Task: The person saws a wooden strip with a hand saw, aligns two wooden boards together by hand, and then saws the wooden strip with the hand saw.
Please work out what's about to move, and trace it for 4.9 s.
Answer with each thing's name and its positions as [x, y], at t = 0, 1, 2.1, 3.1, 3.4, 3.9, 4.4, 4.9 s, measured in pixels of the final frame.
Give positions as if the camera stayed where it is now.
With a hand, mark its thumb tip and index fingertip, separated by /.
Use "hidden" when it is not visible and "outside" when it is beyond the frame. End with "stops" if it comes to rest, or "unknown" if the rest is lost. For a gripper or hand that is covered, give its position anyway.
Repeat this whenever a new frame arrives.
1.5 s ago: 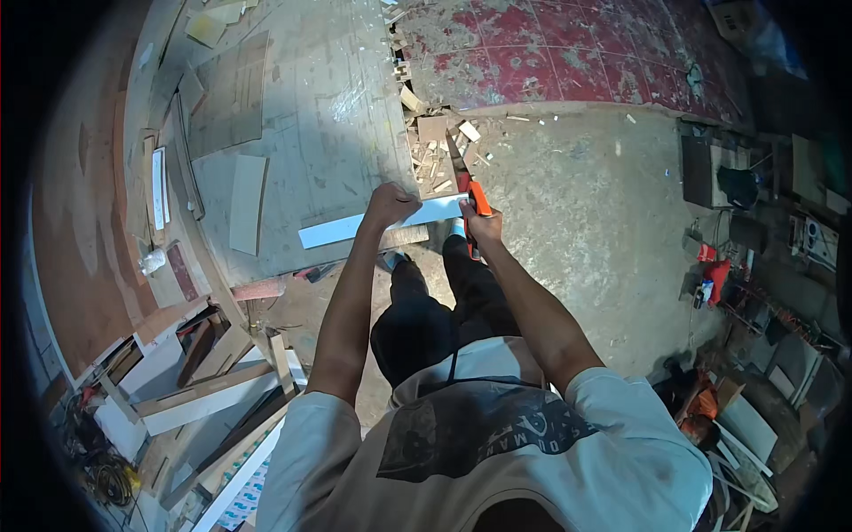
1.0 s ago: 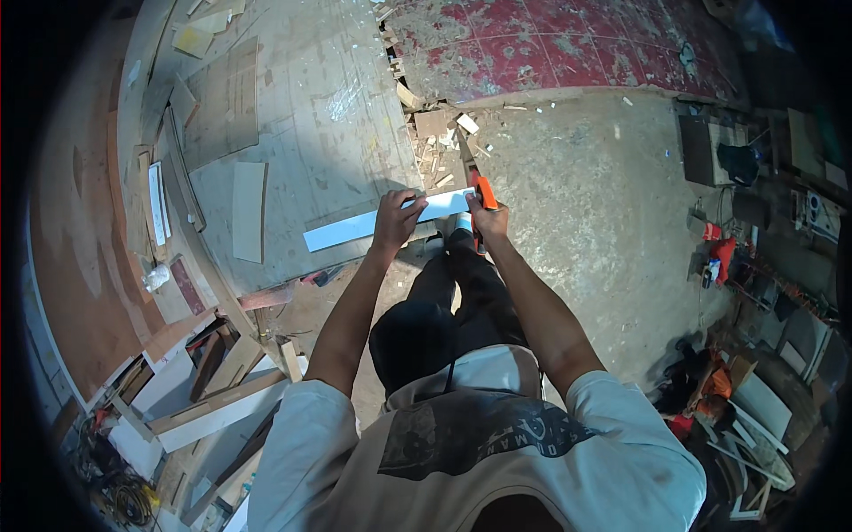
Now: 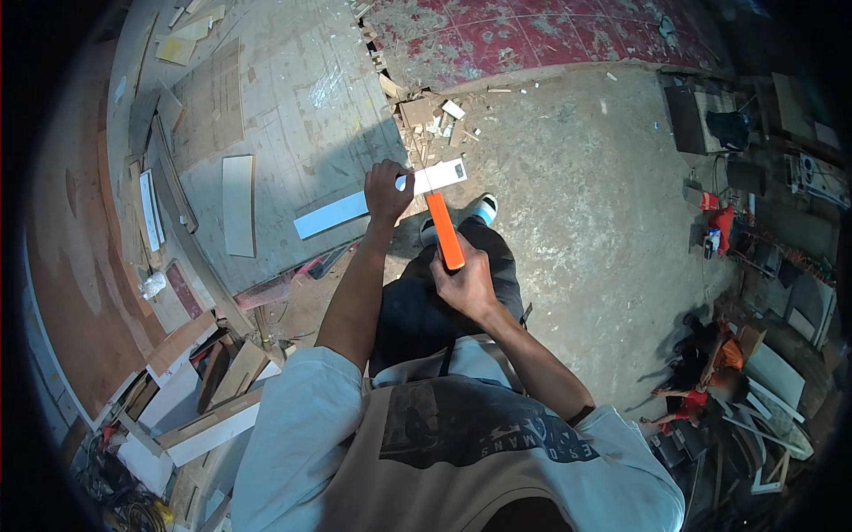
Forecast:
left hand: [412, 173]/[404, 175] [410, 179]/[404, 174] [412, 173]/[405, 175] [404, 159]/[400, 167] stops
right hand: [435, 262]/[440, 234] [419, 258]/[423, 237] [454, 259]/[459, 257] [432, 252]/[436, 240] [421, 263]/[422, 242] [433, 275]/[435, 262] [434, 272]/[434, 247] [425, 272]/[426, 243]

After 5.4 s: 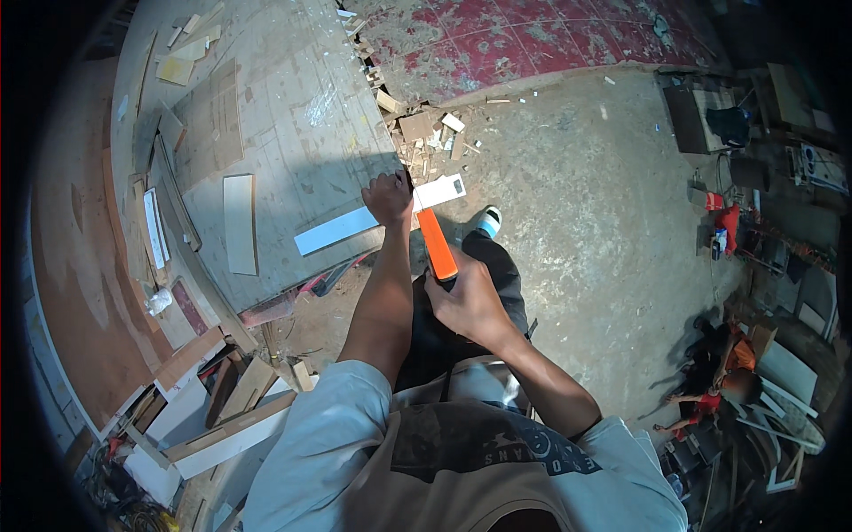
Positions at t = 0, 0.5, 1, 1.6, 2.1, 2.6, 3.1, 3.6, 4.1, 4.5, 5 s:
orange-handled hand saw: [423, 211] [417, 209] [417, 211] [425, 237] [464, 232] [447, 192] [426, 194] [421, 198] [420, 197] [417, 204] [429, 222]
left hand: [396, 173]/[397, 186] [396, 174]/[396, 187] [396, 174]/[396, 184] [396, 175]/[397, 184] [410, 173]/[410, 183] [395, 174]/[393, 182] [414, 214]/[409, 189] [415, 216]/[409, 191] [415, 213]/[409, 189] stops
right hand: [430, 277]/[431, 263] [423, 274]/[422, 247] [421, 277]/[422, 244] [433, 306]/[433, 293] [470, 312]/[479, 290] [457, 257]/[466, 248] [436, 249]/[437, 235] [427, 257]/[426, 236] [425, 255]/[429, 246] [426, 267]/[426, 257] [437, 292]/[435, 261]

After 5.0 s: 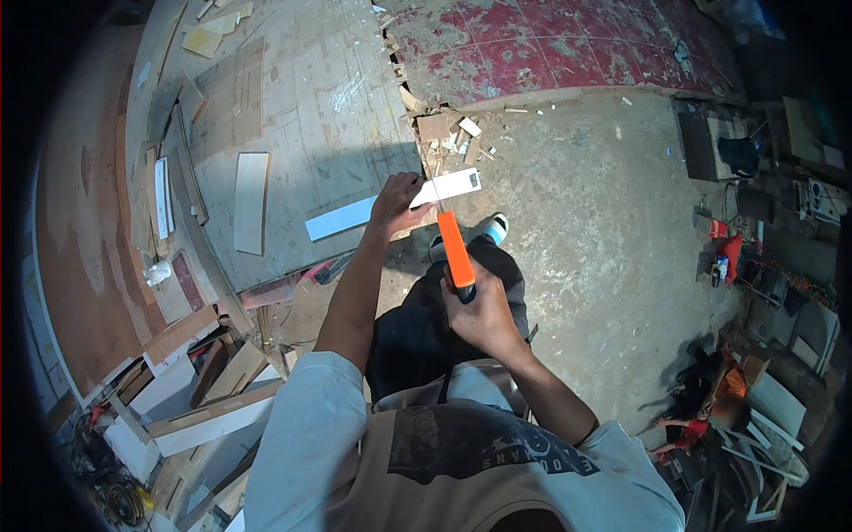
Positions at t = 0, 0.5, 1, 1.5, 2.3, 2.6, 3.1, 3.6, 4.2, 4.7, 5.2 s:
orange-handled hand saw: [445, 215] [455, 245] [447, 192] [439, 186] [429, 196] [440, 197] [445, 231] [464, 251] [441, 174] [433, 175] [433, 166]
right hand: [446, 286]/[447, 254] [462, 330]/[463, 310] [457, 257]/[461, 249] [447, 243]/[448, 232] [431, 266]/[431, 253] [441, 265]/[442, 250] [449, 318]/[451, 305] [468, 347]/[476, 344] [444, 230]/[445, 222] [436, 232]/[437, 218] [436, 220]/[438, 214]

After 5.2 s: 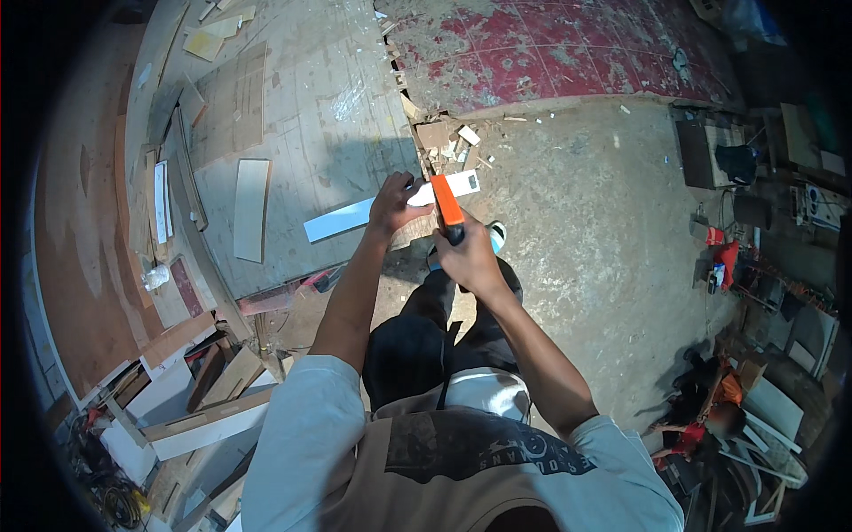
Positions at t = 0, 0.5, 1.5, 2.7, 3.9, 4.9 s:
white-faced wooden strip: [391, 205] [391, 208] [392, 205] [393, 215] [271, 303] [281, 307]
orange-handled hand saw: [437, 180] [440, 190] [436, 178] [458, 188] [296, 158] [312, 181]
pale rectangular plywood board: [250, 209] [250, 209] [250, 209] [250, 209] [250, 209] [254, 235]
left hand: [429, 209]/[422, 185] [427, 211]/[420, 188] [429, 210]/[422, 188] [431, 207]/[416, 179] [266, 290]/[268, 288] [260, 283]/[265, 287]
right hand: [438, 233]/[441, 227] [437, 243]/[438, 232] [430, 226]/[432, 215] [483, 258]/[489, 249] [360, 233]/[353, 211] [295, 209]/[302, 164]

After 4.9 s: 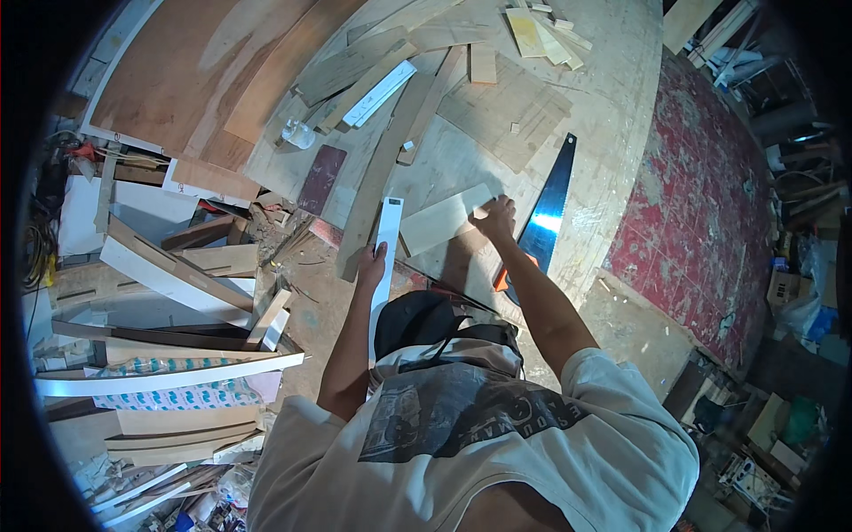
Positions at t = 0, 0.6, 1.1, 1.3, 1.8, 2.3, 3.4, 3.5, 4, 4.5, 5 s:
white-faced wooden strip: [382, 275] [395, 263] [421, 225] [430, 240] [511, 280] [551, 280] [579, 313] [578, 316] [576, 322] [580, 327] [553, 288]
pale rectangular plywood board: [447, 219] [452, 237] [632, 257] [686, 297] [718, 347] [743, 368] [726, 353] [723, 352] [716, 353] [718, 353] [721, 345]
left hand: [386, 242]/[380, 245] [400, 231]/[398, 240] [428, 192]/[429, 189] [419, 185]/[463, 179] [512, 216]/[520, 209] [565, 270]/[561, 216] [601, 319]/[597, 260] [600, 325]/[600, 266] [592, 328]/[601, 271] [601, 336]/[605, 275] [570, 287]/[575, 238]
right hand: [465, 222]/[499, 198] [476, 229]/[476, 220] [652, 260]/[647, 220] [694, 294]/[683, 253] [710, 323]/[699, 283] [723, 335]/[719, 285] [717, 343]/[714, 296] [721, 339]/[716, 297] [719, 341]/[717, 301] [717, 343]/[715, 301] [705, 313]/[703, 272]

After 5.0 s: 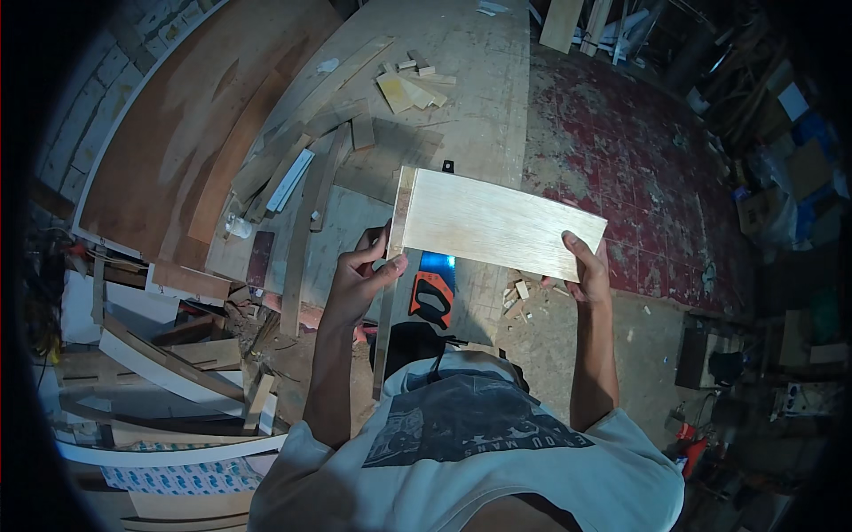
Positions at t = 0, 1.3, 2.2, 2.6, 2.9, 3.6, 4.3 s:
white-faced wooden strip: [391, 269] [395, 275] [388, 271] [361, 261] [336, 287] [328, 294] [376, 303]
orange-handled hand saw: [437, 266] [437, 266] [437, 266] [437, 266] [437, 266] [437, 266] [453, 246]
pale rectangular plywood board: [505, 223] [498, 231] [485, 228] [449, 223] [404, 265] [375, 241] [365, 251]
left hand: [402, 262]/[399, 225] [406, 263]/[406, 236] [398, 260]/[401, 239] [370, 241]/[370, 227] [343, 257]/[352, 262] [345, 269]/[354, 270] [414, 311]/[404, 297]
right hand: [568, 234]/[562, 205] [558, 239]/[554, 214] [548, 235]/[544, 215] [504, 231]/[503, 222] [436, 271]/[435, 268] [402, 280]/[402, 288] [466, 307]/[467, 297]

